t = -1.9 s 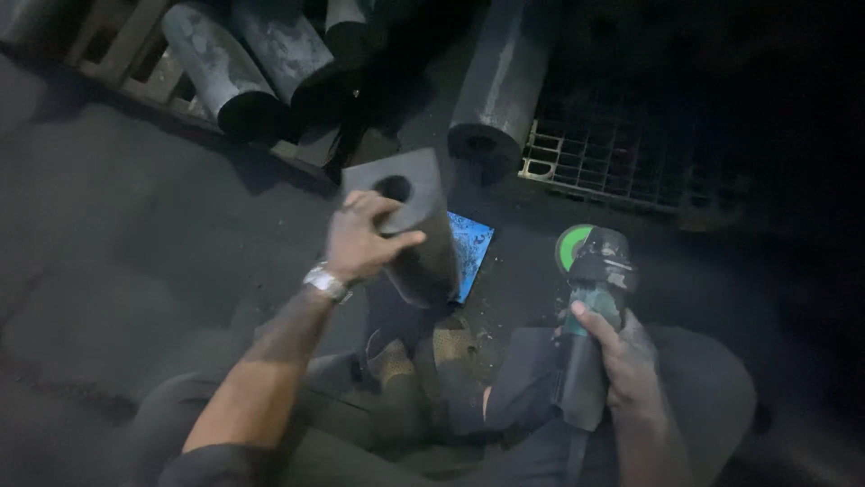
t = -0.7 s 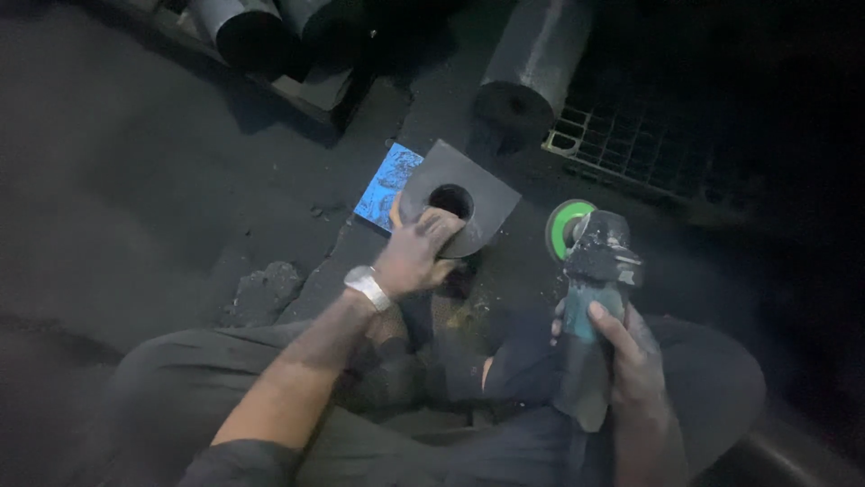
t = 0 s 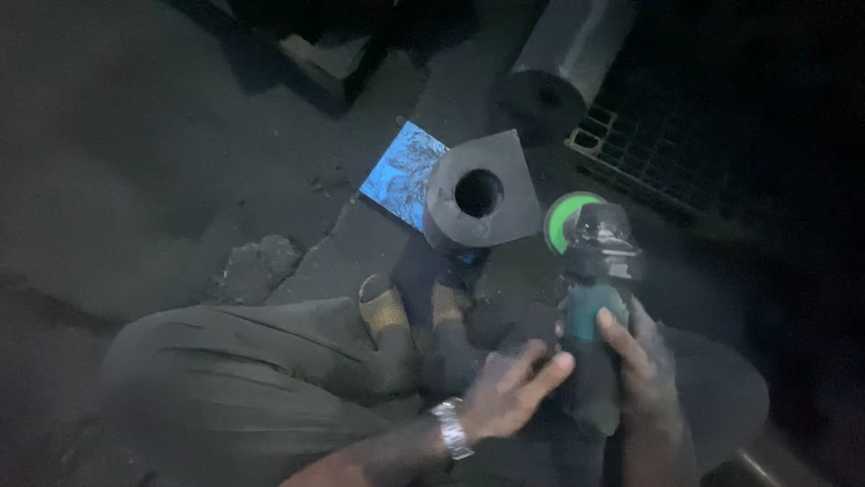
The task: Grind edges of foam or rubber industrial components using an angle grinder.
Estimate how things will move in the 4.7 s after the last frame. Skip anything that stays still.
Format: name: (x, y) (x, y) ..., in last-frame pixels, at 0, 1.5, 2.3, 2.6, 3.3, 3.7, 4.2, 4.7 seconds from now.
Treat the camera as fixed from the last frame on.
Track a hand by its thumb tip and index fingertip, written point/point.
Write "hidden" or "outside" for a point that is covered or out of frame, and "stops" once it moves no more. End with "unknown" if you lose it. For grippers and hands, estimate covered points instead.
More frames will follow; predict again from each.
angle grinder with green disc: (593, 300) (545, 292) (557, 310) (555, 310) (570, 306) (565, 302) (556, 315) (602, 324)
left hand: (569, 365)/(549, 371) (537, 337)/(569, 331) (549, 366)/(568, 353) (536, 359)/(559, 350) (557, 352)/(572, 347) (535, 353)/(559, 339) (541, 365)/(565, 344) (601, 370)/(605, 374)
right hand: (605, 310)/(584, 296) (543, 300)/(541, 282) (557, 321)/(555, 305) (556, 320)/(554, 305) (568, 312)/(562, 305) (566, 307)/(568, 300) (557, 326)/(557, 313) (609, 332)/(591, 315)

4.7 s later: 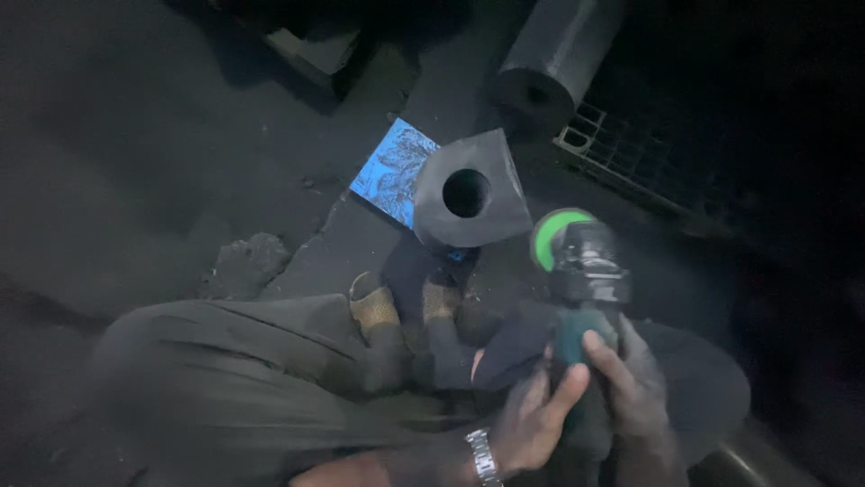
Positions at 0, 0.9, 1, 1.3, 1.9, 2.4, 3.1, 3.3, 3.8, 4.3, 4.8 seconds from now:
angle grinder with green disc: (585, 323) (584, 315) (585, 316) (538, 326) (505, 309) (503, 287) (524, 254) (553, 266) (564, 308) (566, 311) (564, 298)
left hand: (584, 369)/(586, 372) (574, 362)/(569, 350) (579, 364)/(572, 347) (544, 415)/(553, 381) (517, 374)/(523, 361) (513, 346)/(520, 338) (524, 300)/(533, 310) (556, 312)/(556, 311) (568, 395)/(569, 363) (560, 389)/(556, 350) (549, 369)/(559, 327)
right hand: (592, 332)/(575, 315) (587, 323)/(579, 313) (595, 322)/(580, 310) (539, 339)/(539, 320) (498, 323)/(501, 298) (492, 296)/(500, 275) (523, 258)/(523, 243) (545, 267)/(547, 265) (560, 313)/(563, 305) (571, 309)/(567, 304) (567, 290)/(553, 289)

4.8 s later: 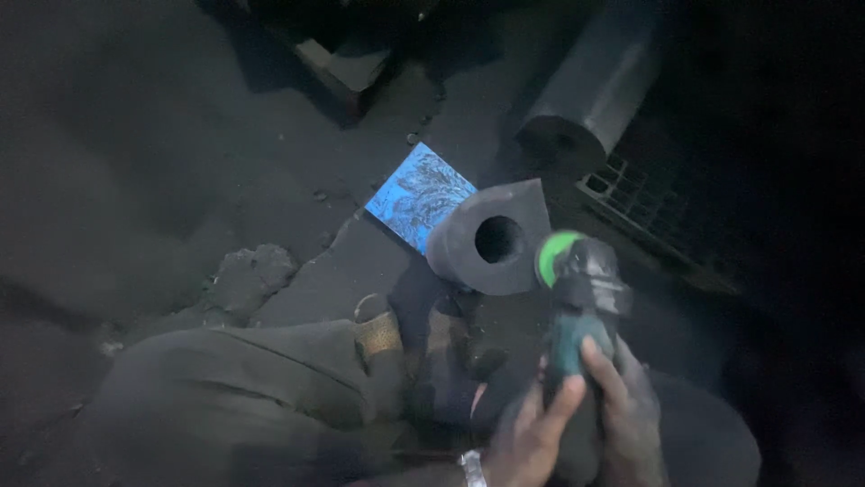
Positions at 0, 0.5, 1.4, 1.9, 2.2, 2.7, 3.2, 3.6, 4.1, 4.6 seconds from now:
angle grinder with green disc: (581, 338) (572, 310) (527, 283) (519, 290) (568, 276) (570, 271) (612, 302) (555, 290) (555, 300) (558, 285)
left hand: (564, 409)/(572, 367) (559, 341)/(564, 317) (531, 325)/(541, 313) (523, 330)/(549, 320) (560, 316)/(574, 312) (565, 309)/(566, 305) (604, 337)/(584, 367) (564, 328)/(553, 342) (560, 340)/(547, 340) (561, 325)/(547, 322)
right hand: (586, 331)/(567, 328) (579, 307)/(563, 301) (528, 276)/(534, 267) (524, 288)/(523, 275) (563, 276)/(556, 270) (569, 267)/(559, 261) (627, 299)/(597, 295) (577, 277)/(539, 282) (574, 292)/(541, 294) (583, 282)/(547, 279)

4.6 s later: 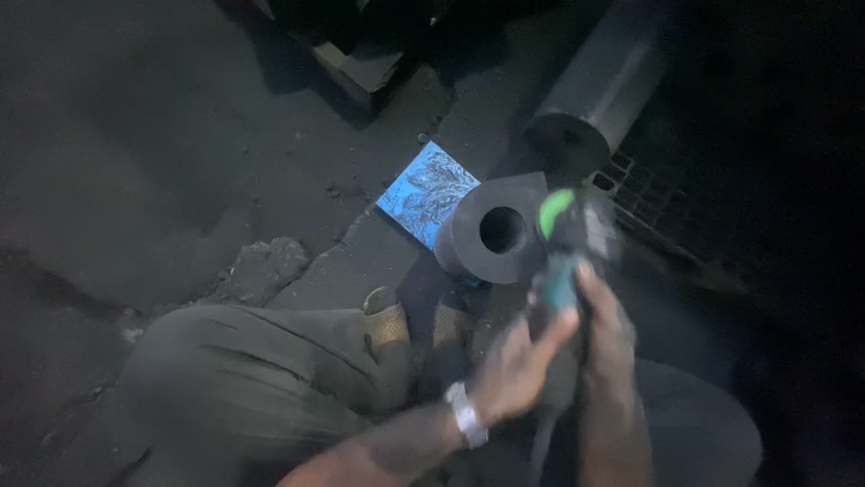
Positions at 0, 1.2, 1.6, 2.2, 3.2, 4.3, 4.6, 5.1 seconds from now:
angle grinder with green disc: (566, 281) (560, 336) (551, 338) (503, 338) (535, 359) (569, 294) (515, 314) (508, 307)
left hand: (569, 320)/(556, 319) (555, 376)/(550, 373) (546, 390)/(535, 370) (506, 376)/(515, 366) (526, 435)/(525, 396) (571, 330)/(553, 330) (518, 362)/(527, 356) (513, 347)/(516, 328)
right hand: (590, 277)/(555, 276) (570, 322)/(542, 325) (566, 332)/(541, 331) (507, 324)/(493, 322) (545, 349)/(533, 349) (585, 280)/(549, 290) (526, 309)/(507, 312) (512, 298)/(491, 301)

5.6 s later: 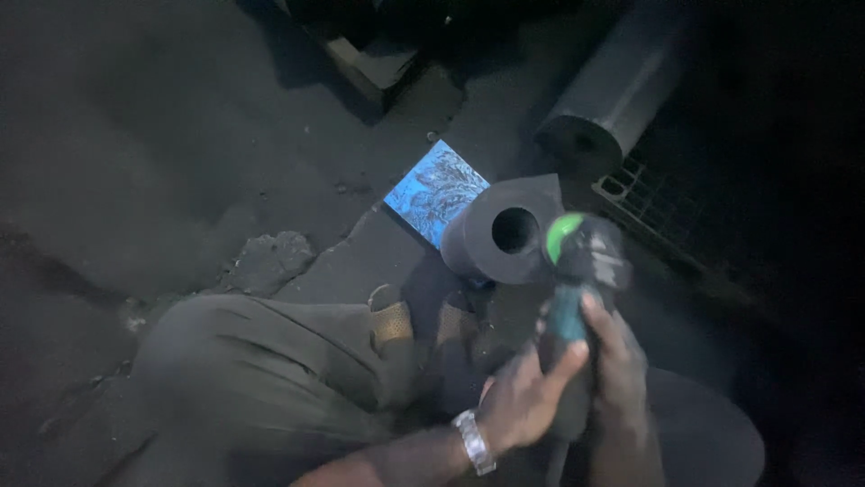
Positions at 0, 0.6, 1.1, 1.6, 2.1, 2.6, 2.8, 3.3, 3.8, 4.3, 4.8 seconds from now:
angle grinder with green disc: (576, 311) (574, 275) (565, 262) (554, 257) (571, 260) (503, 327) (499, 285) (513, 310) (550, 290) (545, 279) (541, 296)
left hand: (579, 352)/(560, 370) (574, 311)/(564, 317) (570, 293)/(569, 303) (561, 292)/(550, 295) (578, 291)/(569, 297) (504, 376)/(501, 355) (497, 329)/(508, 332) (510, 347)/(515, 345) (546, 336)/(544, 331) (551, 318)/(549, 321) (545, 331)/(538, 337)
right hand: (593, 301)/(562, 307) (590, 257)/(560, 264) (577, 247)/(559, 247) (564, 245)/(542, 244) (584, 247)/(569, 245) (505, 320)/(489, 319) (502, 273)/(487, 279) (525, 298)/(506, 297) (564, 274)/(537, 272) (556, 268)/(530, 273) (556, 286)/(537, 288)

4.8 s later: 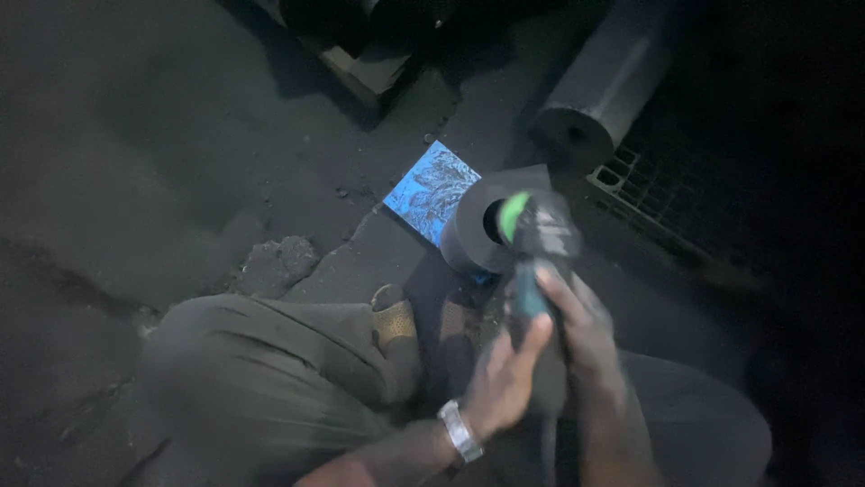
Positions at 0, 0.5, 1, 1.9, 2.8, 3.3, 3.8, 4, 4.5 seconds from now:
D-shaped black rubber block with hole: (497, 222) (497, 222) (497, 222) (497, 222) (516, 225) (519, 217) stops
angle grinder with green disc: (538, 287) (562, 299) (514, 349) (546, 334) (648, 372) (621, 362) (589, 342) (533, 329) (637, 348)
left hand: (542, 322)/(538, 328) (574, 337)/(559, 354) (507, 426)/(517, 399) (537, 371)/(536, 385) (576, 266)/(525, 226) (479, 261)/(514, 224) (584, 402)/(564, 395) (532, 385)/(528, 377) (624, 401)/(580, 384)
right hand: (551, 276)/(534, 280) (581, 288)/(557, 291) (515, 346)/(503, 339) (564, 319)/(536, 319) (675, 368)/(628, 353) (650, 357)/(600, 347) (602, 328)/(576, 323) (540, 321)/(524, 316) (661, 331)/(619, 331)

